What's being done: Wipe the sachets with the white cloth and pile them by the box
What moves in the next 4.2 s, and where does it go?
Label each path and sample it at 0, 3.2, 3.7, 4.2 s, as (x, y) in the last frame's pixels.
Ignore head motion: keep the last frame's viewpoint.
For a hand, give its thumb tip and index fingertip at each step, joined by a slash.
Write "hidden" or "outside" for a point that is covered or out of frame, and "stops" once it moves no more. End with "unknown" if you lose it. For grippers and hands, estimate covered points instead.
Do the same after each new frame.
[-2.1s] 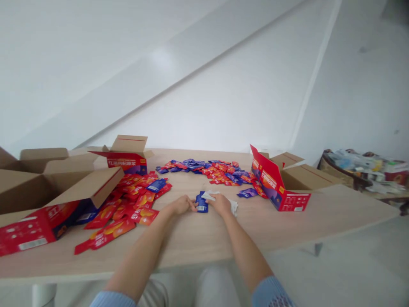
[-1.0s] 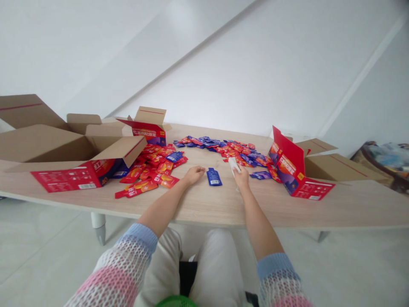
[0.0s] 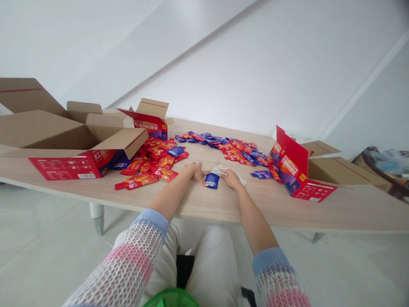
white cloth: (225, 173) (218, 176) (215, 175) (222, 176)
right hand: (218, 175)/(215, 172) (218, 180)/(208, 182) (219, 178)/(206, 176) (221, 178)/(214, 182)

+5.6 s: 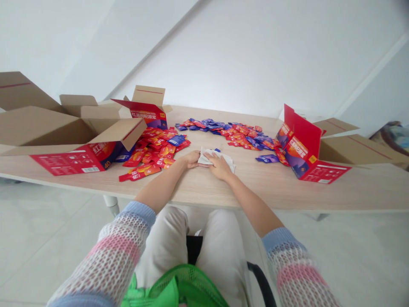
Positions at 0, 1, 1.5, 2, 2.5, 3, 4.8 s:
white cloth: (214, 159) (211, 160) (224, 157) (218, 159) (222, 158) (214, 161) (210, 164)
left hand: (209, 157)/(213, 155) (202, 148)/(210, 153) (206, 155)/(211, 154) (207, 160)/(214, 153) (206, 158)/(213, 154) (211, 154)/(216, 153) unknown
right hand: (210, 166)/(203, 155) (211, 168)/(201, 160) (215, 164)/(211, 156) (211, 164)/(208, 156) (212, 161)/(213, 153) (209, 167)/(206, 156) (213, 160)/(215, 161)

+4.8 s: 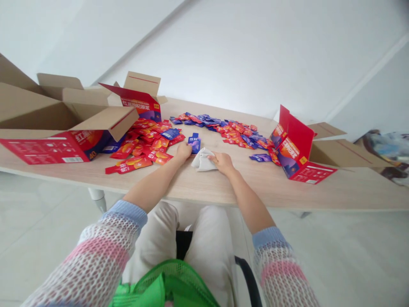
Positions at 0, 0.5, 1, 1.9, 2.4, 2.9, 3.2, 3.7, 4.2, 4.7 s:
white cloth: (204, 160) (215, 157) (221, 154) (228, 155) (207, 164) (231, 147) (228, 148) (222, 147) (208, 155) (222, 147)
blue sachet: hidden (180, 137) (181, 143) (176, 146) stops
blue sachet: (260, 158) (260, 158) (260, 158) (251, 153) (199, 153) (198, 159) (199, 158) (197, 163) (200, 165) (197, 159)
right hand: (207, 156)/(209, 158) (215, 152)/(220, 156) (222, 150)/(226, 153) (229, 153)/(238, 157) (207, 163)/(206, 160) (236, 143)/(237, 144) (233, 144)/(235, 146) (225, 145)/(226, 142) (205, 161)/(204, 153) (224, 146)/(223, 143)

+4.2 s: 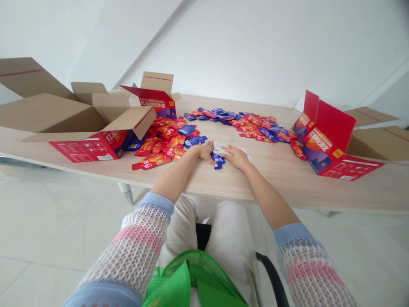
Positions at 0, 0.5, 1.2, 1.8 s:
white cloth: (225, 149) (240, 141) (227, 148) (218, 153)
right hand: (221, 155)/(221, 147) (241, 139)/(240, 137) (223, 153)/(223, 147) (217, 161)/(214, 154)

